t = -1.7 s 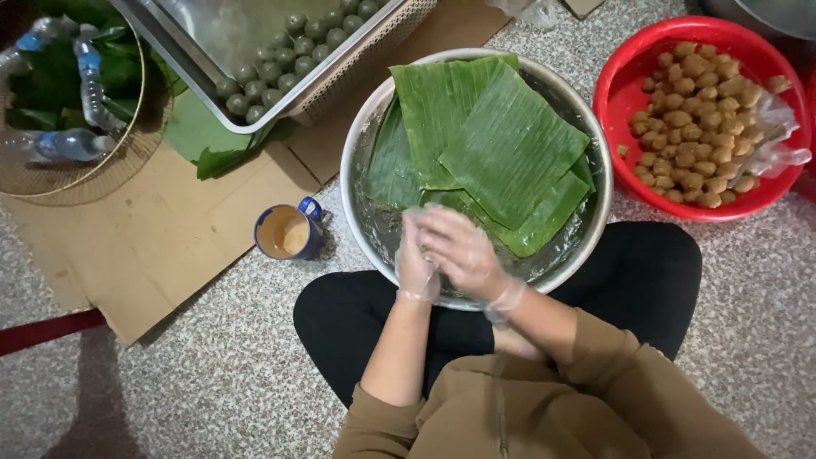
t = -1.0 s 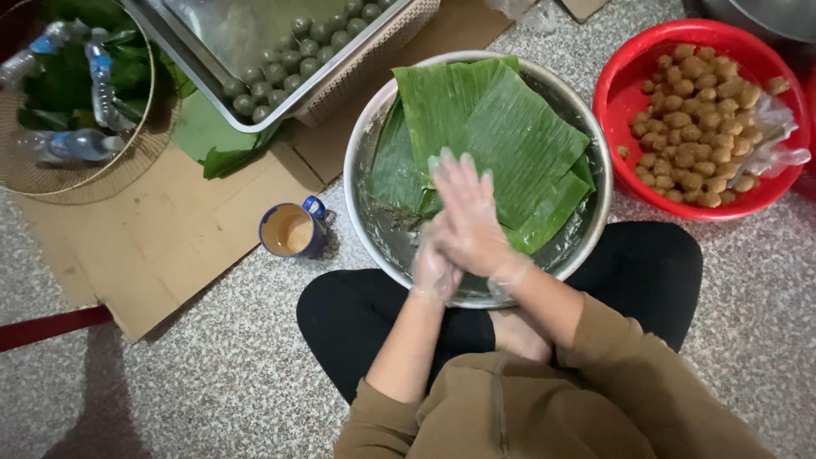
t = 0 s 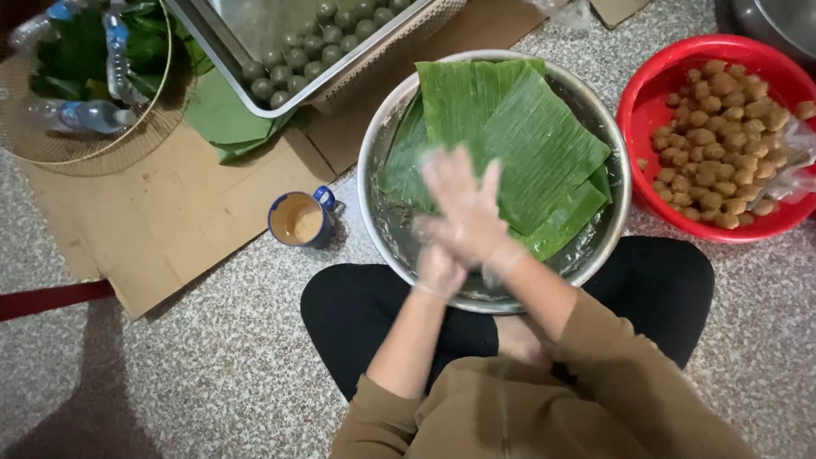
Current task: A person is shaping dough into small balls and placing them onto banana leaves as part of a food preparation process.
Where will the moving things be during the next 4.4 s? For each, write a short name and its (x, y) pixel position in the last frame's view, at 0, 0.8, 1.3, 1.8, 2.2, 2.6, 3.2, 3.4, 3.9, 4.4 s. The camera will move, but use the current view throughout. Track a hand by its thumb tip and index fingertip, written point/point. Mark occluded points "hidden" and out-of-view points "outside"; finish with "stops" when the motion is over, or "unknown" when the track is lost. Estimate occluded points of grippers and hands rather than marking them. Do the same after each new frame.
left hand: (449, 199)/(471, 203) (378, 204)/(386, 193) (394, 190)/(404, 183) (393, 188)/(403, 182) (383, 182)/(386, 176) (386, 194)/(391, 190) (452, 215)/(437, 218) (458, 214)/(450, 232) (459, 212)/(455, 217) (431, 202)/(433, 196)
right hand: (415, 228)/(420, 166) (431, 140)/(415, 150) unknown

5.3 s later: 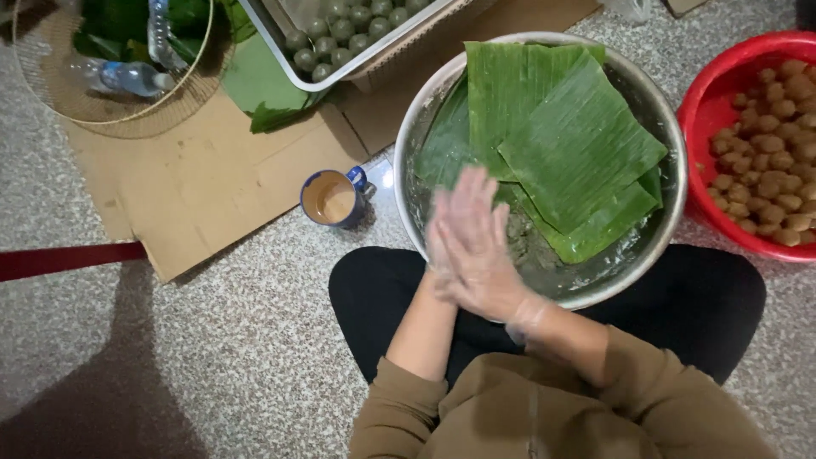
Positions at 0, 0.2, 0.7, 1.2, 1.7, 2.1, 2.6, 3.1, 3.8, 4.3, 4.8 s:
green dough ball: hidden hidden hidden (510, 201) (510, 207) (511, 207) (517, 223) (502, 221) (503, 219) (503, 224) (513, 222)
orange-brown filling ball: hidden hidden hidden hidden hidden hidden hidden hidden (572, 217) (507, 215) (509, 220)
left hand: (435, 196)/(463, 170) (469, 210)/(495, 192) (435, 204)/(464, 181) (487, 208)/(497, 200) (516, 214)/(520, 207) (499, 213)/(524, 211) (525, 234)/(529, 212) (508, 222)/(510, 212) (499, 216)/(510, 217) (497, 215)/(512, 228) (514, 238)/(508, 190)
right hand: (428, 270)/(438, 195) (462, 213)/(476, 152) (453, 257)/(451, 195) (521, 188)/(516, 178) (510, 206)/(501, 230) (494, 213)/(510, 224) (700, 185)/(697, 179) (717, 197)/(728, 195) (574, 229)/(575, 195) (507, 226)/(509, 210) (515, 242)/(506, 211)

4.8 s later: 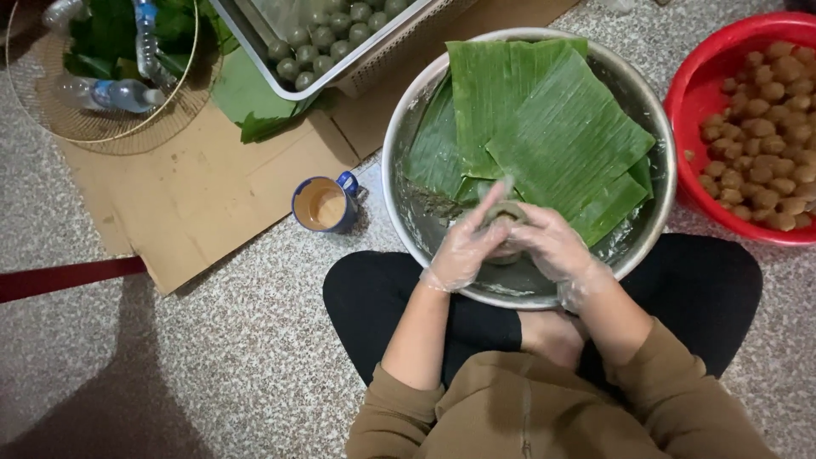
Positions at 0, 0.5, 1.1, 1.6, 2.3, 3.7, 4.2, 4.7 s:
left hand: (506, 230)/(498, 182) (505, 241)/(493, 190) (493, 223)/(491, 204) (487, 217)/(487, 193) (497, 229)/(495, 207) (492, 224)/(491, 209) (481, 206)/(487, 199) (480, 207)/(496, 212)
right hand: (509, 234)/(499, 204) (512, 230)/(501, 199) (490, 243)/(490, 208) (528, 230)/(531, 213) (507, 237)/(507, 207) (499, 209)/(507, 193) (491, 236)/(495, 198) (486, 245)/(488, 209)

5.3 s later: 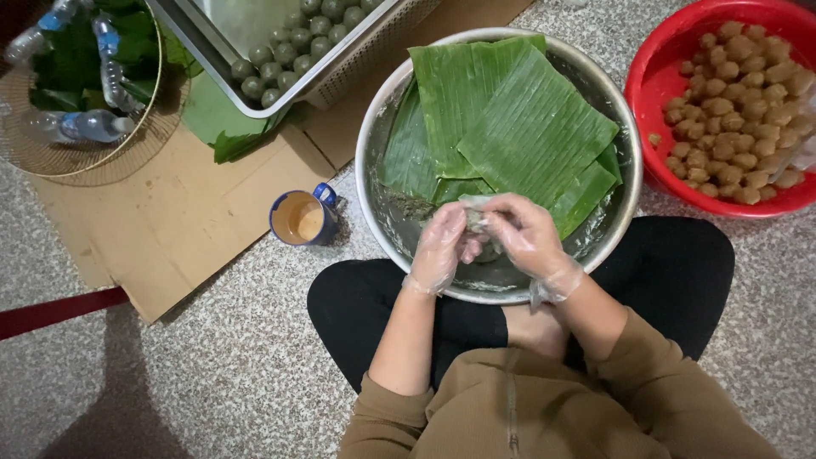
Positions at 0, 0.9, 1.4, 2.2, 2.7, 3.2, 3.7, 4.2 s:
left hand: (462, 213)/(470, 206) (441, 222)/(452, 210) (444, 217)/(459, 214) (419, 253)/(428, 196) (443, 210)/(461, 191) (419, 200)/(451, 174) (407, 206)/(434, 196) (429, 212)/(440, 207)
right hand: (486, 219)/(483, 207) (478, 253)/(478, 220) (465, 222)/(462, 223) (426, 214)/(433, 147) (428, 218)/(437, 159) (419, 283)/(418, 210) (485, 183)/(482, 206) (484, 186)/(456, 209)

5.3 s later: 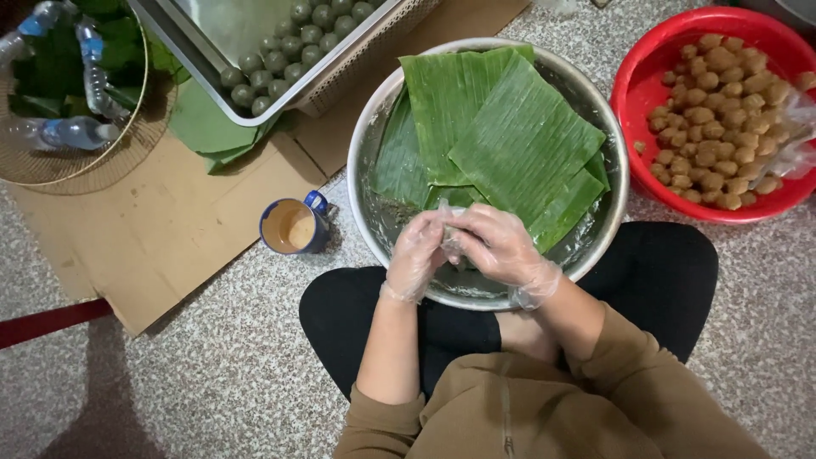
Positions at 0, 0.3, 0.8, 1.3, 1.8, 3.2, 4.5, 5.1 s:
green dough ball: (451, 237) (446, 235) (448, 230) (454, 223) (428, 221) hidden hidden hidden
left hand: (438, 220)/(448, 217) (432, 213)/(450, 223) (437, 218)/(448, 224) (455, 232)/(449, 210) (431, 217)/(435, 200) (367, 202)/(376, 189) (452, 209)/(447, 222) (445, 213)/(443, 201)
right hand: (451, 239)/(446, 223) (450, 257)/(446, 226) (450, 246)/(450, 228) (461, 235)/(463, 216) (473, 246)/(468, 238) unknown

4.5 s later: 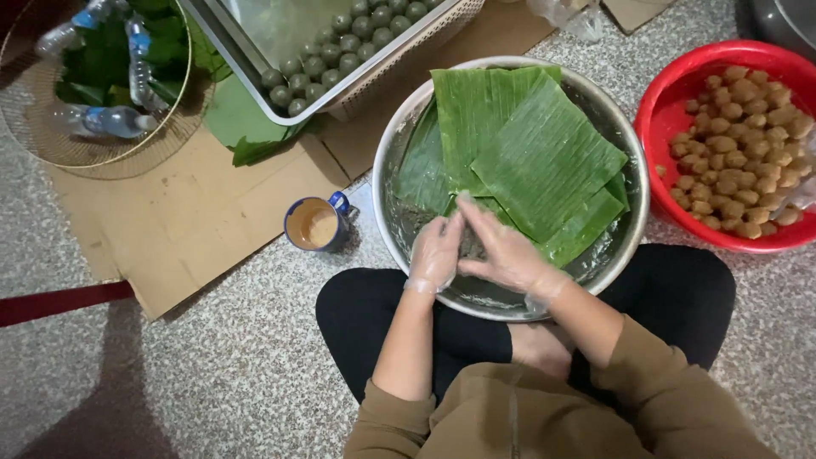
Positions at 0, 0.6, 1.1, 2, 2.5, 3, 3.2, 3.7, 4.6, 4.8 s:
green dough piece: (468, 242) (476, 242) (480, 249) (487, 235) (491, 226) (477, 228) (471, 229) (472, 225) (484, 235) (483, 229)
left hand: (465, 217)/(460, 230) (459, 220)/(457, 209) (477, 218)/(478, 216) (433, 222)/(459, 206) (485, 228)/(488, 216) (457, 218)/(474, 204) (460, 213)/(473, 206) (456, 216)/(476, 206) (492, 231)/(488, 218) (481, 228)/(477, 210)
right hand: (459, 269)/(461, 202) (466, 258)/(466, 242) (472, 264)/(469, 244) (429, 249)/(438, 179) (480, 204)/(498, 152) (465, 223)/(477, 184) (464, 231)/(473, 193) (461, 245)/(465, 210) (646, 178)/(636, 170) (651, 170)/(654, 168)

